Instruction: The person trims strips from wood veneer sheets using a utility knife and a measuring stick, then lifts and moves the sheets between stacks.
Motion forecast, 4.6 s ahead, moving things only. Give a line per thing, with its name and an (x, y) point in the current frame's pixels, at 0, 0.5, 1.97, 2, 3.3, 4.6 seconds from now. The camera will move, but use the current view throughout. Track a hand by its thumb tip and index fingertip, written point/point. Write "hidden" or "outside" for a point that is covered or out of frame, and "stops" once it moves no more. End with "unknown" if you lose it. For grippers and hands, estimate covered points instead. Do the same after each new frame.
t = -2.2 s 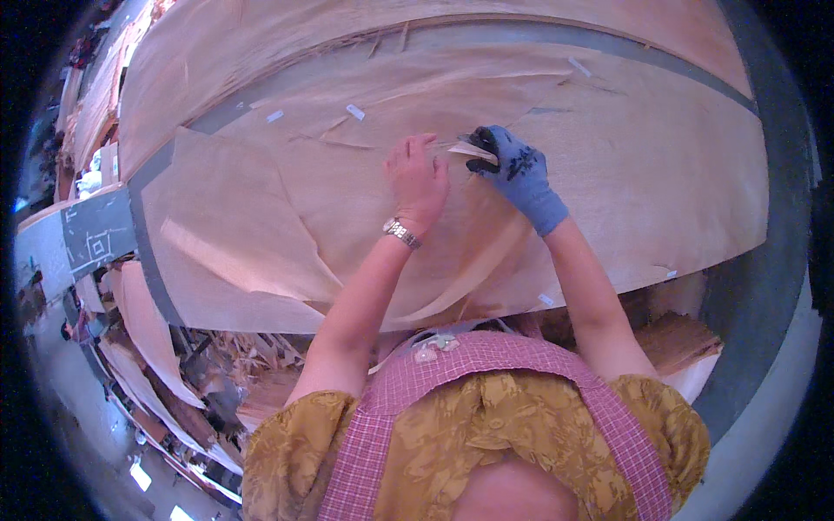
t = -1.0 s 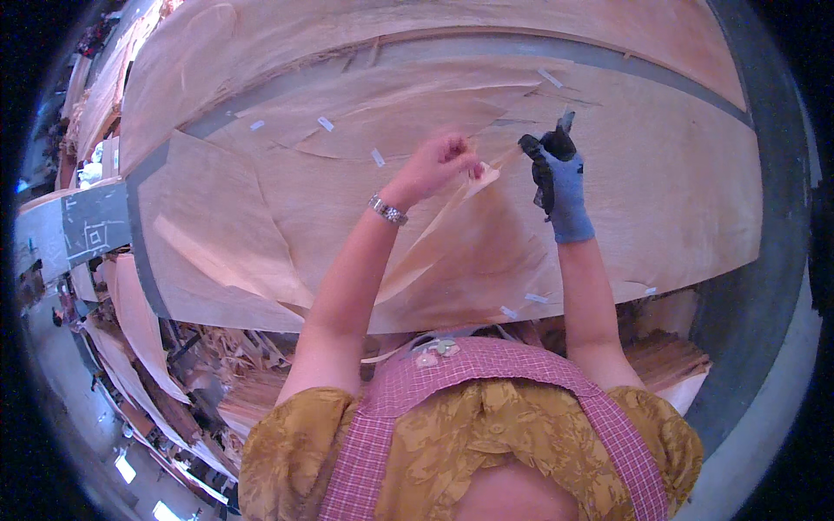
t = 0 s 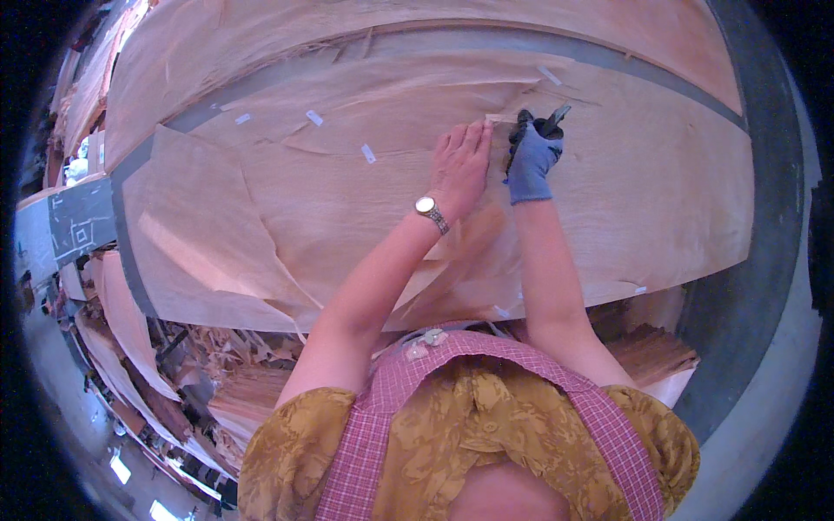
utility knife: (556, 117) (577, 128) (515, 91) (515, 91) (405, 248) (427, 263)
torn veneer offcut: (215, 229) (215, 229) (215, 229) (215, 229) (208, 196) (110, 60)
left hand: (483, 154)/(488, 123) (495, 155)/(492, 120) (498, 154)/(498, 133) (498, 154)/(498, 133) (204, 226)/(200, 226) (94, 78)/(96, 69)
right hand: (523, 113)/(535, 123) (555, 118)/(554, 125) (508, 109)/(519, 110) (508, 109)/(519, 111) (406, 254)/(403, 241) (423, 265)/(425, 254)

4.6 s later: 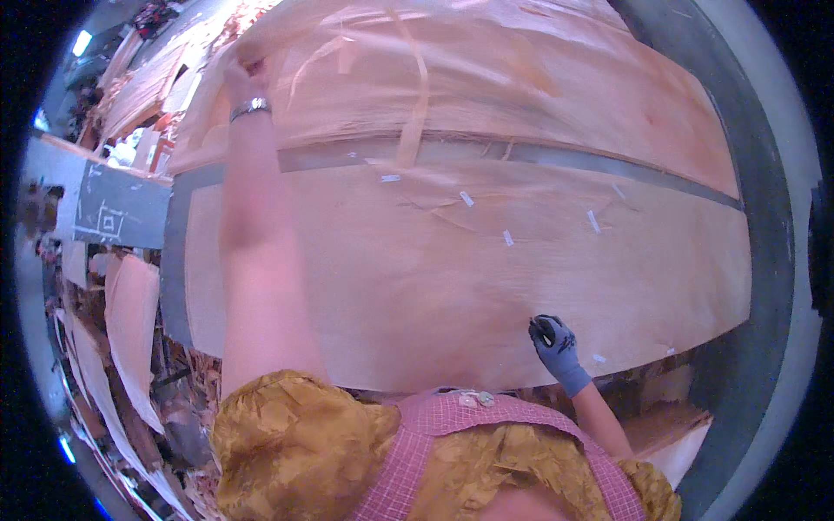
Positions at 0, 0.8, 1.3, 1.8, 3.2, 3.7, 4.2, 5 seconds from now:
utility knife: (538, 330) (373, 362) (294, 360) (296, 331) outside (290, 516) (235, 399) hidden
torn veneer offcut: (267, 46) (118, 345) (103, 301) (120, 125) (225, 179) (203, 152) (199, 136) (199, 136)
long bamboo stick: hidden hidden hidden hidden outside outside (323, 388) (230, 299)
left hand: (236, 53)/(241, 45) (103, 378)/(105, 376) (86, 298)/(87, 291) (123, 87)/(126, 81) (188, 190)/(196, 186) (161, 133)/(165, 125) (192, 256)/(202, 263) (194, 278)/(192, 259)
right hand: (534, 332)/(537, 323) (370, 371)/(371, 363) (290, 370)/(292, 362) (288, 338)/(294, 333) outside (288, 500)/(295, 505) (227, 396)/(233, 394) (180, 324)/(186, 326)

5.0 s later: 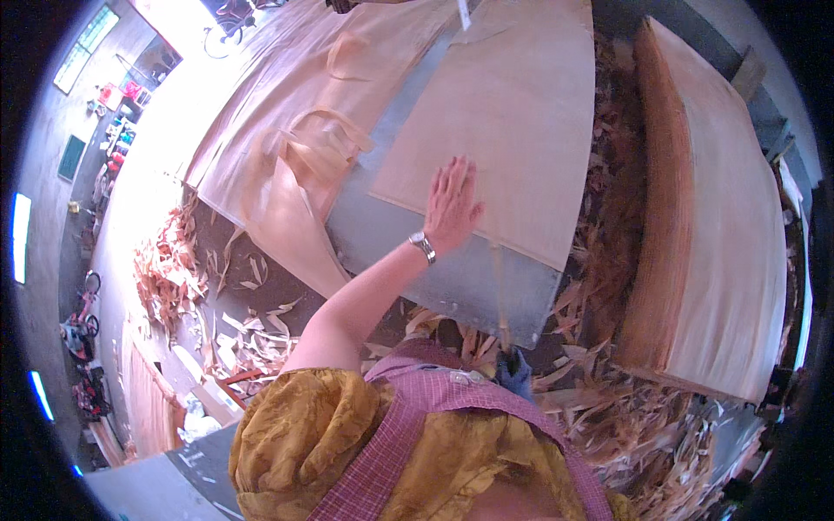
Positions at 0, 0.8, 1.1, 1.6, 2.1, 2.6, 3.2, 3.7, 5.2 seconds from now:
utility knife: hidden (450, 358) (484, 357) (539, 293) (569, 258) (705, 347) (771, 366) (769, 364) (752, 372)
large veneer sheet with tape patches: (502, 117) (519, 118) (513, 103) (513, 95) (521, 102) (647, 176) (719, 212) (727, 231) (714, 252)
long bamboo stick: (495, 234) (384, 169) (487, 237) (521, 270) hidden hidden hidden hidden hidden
curled veneer trimmings: hidden hidden hidden (528, 8) (537, 34) (680, 77) (778, 148) (789, 183) hidden
left hand: (478, 204)/(466, 165) (444, 150)/(435, 155) (442, 118)/(432, 129) (407, 164)/(409, 167) (430, 200)/(431, 201) (592, 289)/(591, 293) (668, 305)/(671, 311) (688, 309)/(687, 307) (678, 339)/(670, 334)
right hand: (499, 358)/(502, 351) (445, 362)/(450, 347) (477, 362)/(485, 354) (527, 297)/(544, 287) (563, 257)/(558, 255) (700, 345)/(692, 350) (769, 363)/(764, 365) (767, 364)/(763, 366) (750, 372)/(747, 372)

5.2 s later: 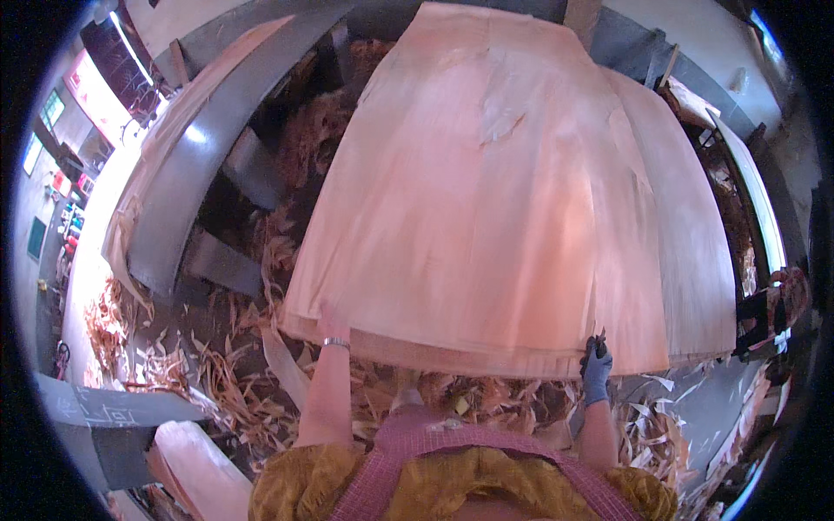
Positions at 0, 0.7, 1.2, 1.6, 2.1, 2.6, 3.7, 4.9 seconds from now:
utility knife: (601, 339) (596, 364) (589, 369) (588, 413) (571, 384) (558, 385) (641, 411) (588, 459)
large veneer sheet with tape patches: (476, 195) (454, 249) (462, 263) (497, 230) (536, 209) (553, 211) (483, 250) (483, 250)
long bamboo stick: hidden hidden hidden (595, 362) (577, 351) (563, 355) (648, 288) (585, 262)
left hand: (321, 299)/(330, 298) (327, 324)/(326, 331) (323, 327)/(325, 332) (362, 337)/(350, 325) (420, 341)/(413, 321) (423, 342)/(417, 324) (403, 327)/(403, 316) (434, 332)/(431, 322)
right hand: (592, 340)/(589, 342) (588, 360)/(593, 357) (583, 367)/(590, 361) (581, 405)/(584, 403) (564, 384)/(569, 384) (556, 384)/(559, 384) (639, 411)/(641, 409) (582, 456)/(582, 461)

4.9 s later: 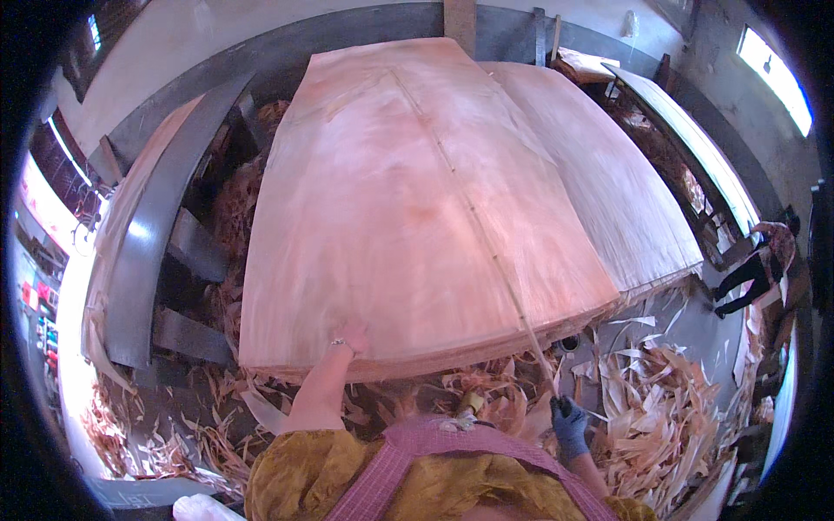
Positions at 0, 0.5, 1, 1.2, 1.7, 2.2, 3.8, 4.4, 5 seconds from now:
utility knife: (564, 405) hidden hidden hidden (410, 351) (257, 336) (114, 348) (106, 344) (75, 315)
torn veneer offcut: (98, 345) (98, 345) (98, 345) (98, 345) (98, 345) (98, 345) (96, 418) hidden hidden
long bamboo stick: (480, 228) (430, 246) (339, 280) (322, 268) (307, 246) (183, 244) (103, 298) (95, 295) (87, 297)
curled veneer trimmings: (358, 91) (317, 97) (207, 128) (174, 151) (195, 150) hidden hidden hidden hidden
large veneer sheet with a hole: (128, 202) (128, 202) (128, 202) (128, 202) (128, 202) (128, 202) (128, 202) (128, 202) (72, 296)
left hand: (370, 334)/(366, 327) (450, 331)/(435, 324) (410, 355)/(412, 363) (372, 317)/(375, 322) (290, 420)/(296, 419) (227, 455)/(232, 454) (108, 444)/(109, 447) (94, 353)/(94, 360) (87, 351)/(89, 359)
right hand: (556, 404)/(560, 410) (519, 445)/(523, 451) (500, 439)/(503, 445) (483, 420)/(486, 425) (401, 357)/(403, 364) (251, 341)/(257, 350) (113, 348)/(116, 350) (105, 348)/(108, 338) (72, 321)/(76, 312)

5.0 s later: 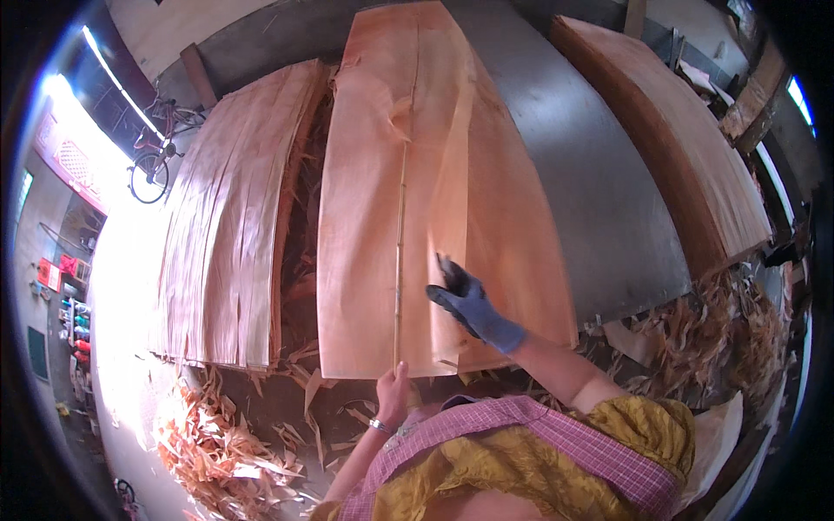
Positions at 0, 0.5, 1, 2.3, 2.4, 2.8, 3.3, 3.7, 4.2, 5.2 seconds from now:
utility knife: (446, 268) (319, 289) (444, 347) (672, 309) (663, 274) (669, 245) (673, 257) (674, 294) (686, 300) (683, 286)
large veneer sheet with a hole: (424, 208) (391, 198) (401, 208) (501, 206) (487, 195) (489, 187) (501, 184) (507, 191) (528, 192) (531, 192)
left hand: (403, 365)/(408, 383) (412, 369)/(414, 369) (428, 371)/(435, 376) (430, 372)/(443, 367) (437, 343)/(449, 340) (480, 329)/(483, 324) (490, 318)/(487, 316) (477, 353)/(479, 351) (466, 330)/(468, 328) (472, 324)/(474, 324)
right hand: (432, 290)/(437, 259) (319, 312)/(317, 288) (428, 352)/(438, 352) (665, 305)/(663, 297) (658, 275)/(655, 270) (665, 248)/(662, 248) (668, 259)/(662, 258) (671, 286)/(671, 284) (677, 288)/(677, 282) (674, 281)/(674, 281)

